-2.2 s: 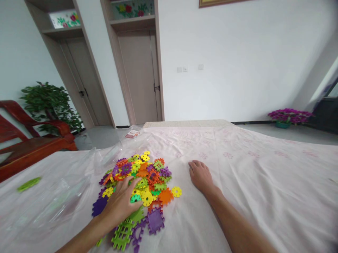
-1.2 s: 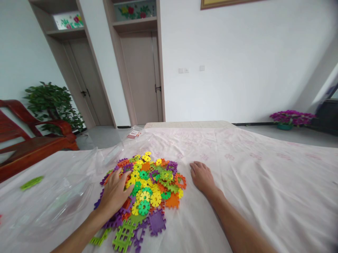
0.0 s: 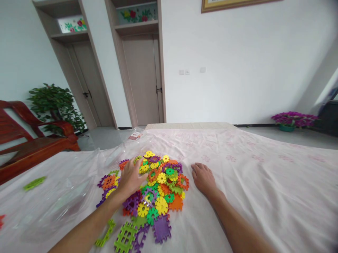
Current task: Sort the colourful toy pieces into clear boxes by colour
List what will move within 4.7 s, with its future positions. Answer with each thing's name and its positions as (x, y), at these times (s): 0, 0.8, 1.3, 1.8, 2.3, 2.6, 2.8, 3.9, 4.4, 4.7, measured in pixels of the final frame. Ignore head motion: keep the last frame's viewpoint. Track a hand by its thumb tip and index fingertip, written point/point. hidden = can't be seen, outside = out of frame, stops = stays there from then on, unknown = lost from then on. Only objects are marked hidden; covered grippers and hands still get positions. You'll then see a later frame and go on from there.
pile of colourful toy pieces: (146, 194) (148, 195) (149, 195) (153, 194) (157, 192) (159, 191) stops
left hand: (145, 173)/(143, 160) (159, 177)/(164, 165) (126, 222)/(125, 193) (146, 192)/(146, 179) (146, 176)/(146, 164) (129, 178)/(123, 170) (137, 173)/(136, 167) (141, 161)/(141, 160) (161, 168)/(162, 155) (150, 250)/(156, 194)
right hand: (194, 171)/(192, 166) (195, 171)/(192, 167) (194, 171)/(191, 167) (194, 171)/(191, 167) (194, 171)/(191, 167) (194, 171)/(191, 167) (194, 171)/(191, 166) (193, 170)/(191, 167) (186, 169)/(182, 163) (178, 177)/(180, 160)

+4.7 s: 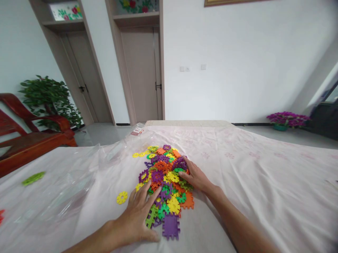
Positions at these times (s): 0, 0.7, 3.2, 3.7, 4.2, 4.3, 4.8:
pile of colourful toy pieces: (164, 185) (168, 179) (166, 178) (167, 180) stops
left hand: (155, 240)/(159, 188) (164, 162)/(167, 149) (157, 144)/(166, 146) (158, 147)/(161, 148) (168, 150)/(165, 150) (168, 148)/(165, 152) (179, 151)/(177, 149)
right hand: (181, 172)/(182, 156) (175, 151)/(169, 149) unknown

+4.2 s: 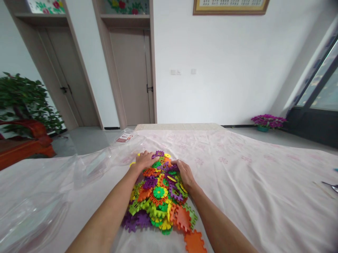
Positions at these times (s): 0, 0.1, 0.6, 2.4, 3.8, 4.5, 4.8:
pile of colourful toy pieces: (158, 193) (158, 194) (159, 195) (157, 202) (148, 196) (151, 195) (151, 195)
left hand: (159, 158)/(155, 157) (159, 156)/(155, 160) (171, 158)/(169, 156) (163, 159)/(161, 163) (139, 173)/(141, 168) (121, 171)/(129, 169) (130, 174)/(135, 174)
right hand: (179, 160)/(171, 164) (179, 160)/(170, 165) (184, 159)/(178, 158) (176, 162)/(170, 165) (159, 180)/(157, 166) (177, 169)/(171, 167) (171, 178)/(173, 183)

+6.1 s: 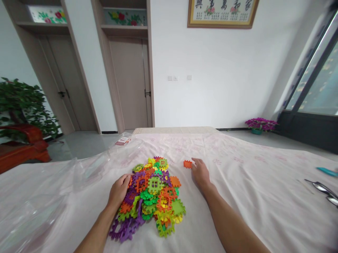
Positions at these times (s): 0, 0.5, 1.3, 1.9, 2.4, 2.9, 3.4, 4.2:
orange square toy piece: (175, 182) (175, 182) (180, 168) (192, 161) (190, 158) stops
purple triangular toy piece: (166, 177) (166, 177) (166, 177) (166, 177) (166, 177) (167, 175) (186, 167) (211, 163)
right hand: (194, 164)/(192, 159) (187, 168)/(187, 159) (183, 167)/(182, 168) (195, 170)/(191, 169) (186, 169)/(183, 168) (171, 176)/(172, 171) (188, 161)/(189, 160) (207, 170)/(204, 166)

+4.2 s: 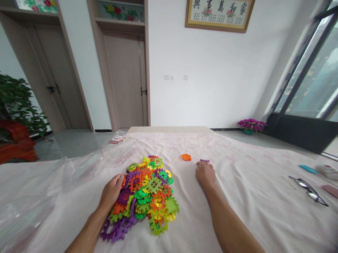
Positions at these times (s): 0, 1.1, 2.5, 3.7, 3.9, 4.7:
purple frame toy piece: hidden hidden (175, 165) (179, 162) (182, 161) (209, 160)
left hand: (123, 177)/(127, 175) (123, 176)/(127, 176) (123, 176)/(127, 175) (128, 177)/(129, 176) (127, 177)/(127, 176) (114, 172)/(120, 171)
right hand: (201, 169)/(197, 165) (181, 167)/(178, 162) (176, 166)/(175, 163) (182, 164)/(180, 162) (186, 163)/(184, 161) (204, 167)/(204, 161)

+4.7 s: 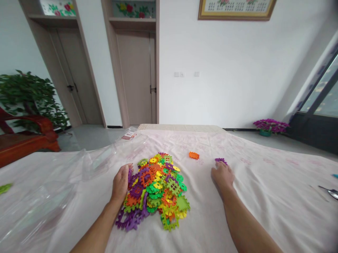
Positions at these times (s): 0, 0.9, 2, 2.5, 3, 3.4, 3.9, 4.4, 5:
purple frame toy piece: hidden (176, 173) (204, 161) (213, 162) (223, 163) stops
lime green window toy piece: (173, 185) (173, 185) (173, 185) (173, 185) (173, 185) (173, 185) (183, 176) (187, 172) (197, 165)
left hand: (127, 167)/(132, 166) (137, 171)/(140, 171) stops
right hand: (216, 168)/(216, 162) (174, 184)/(174, 174) (205, 159)/(207, 156) unknown

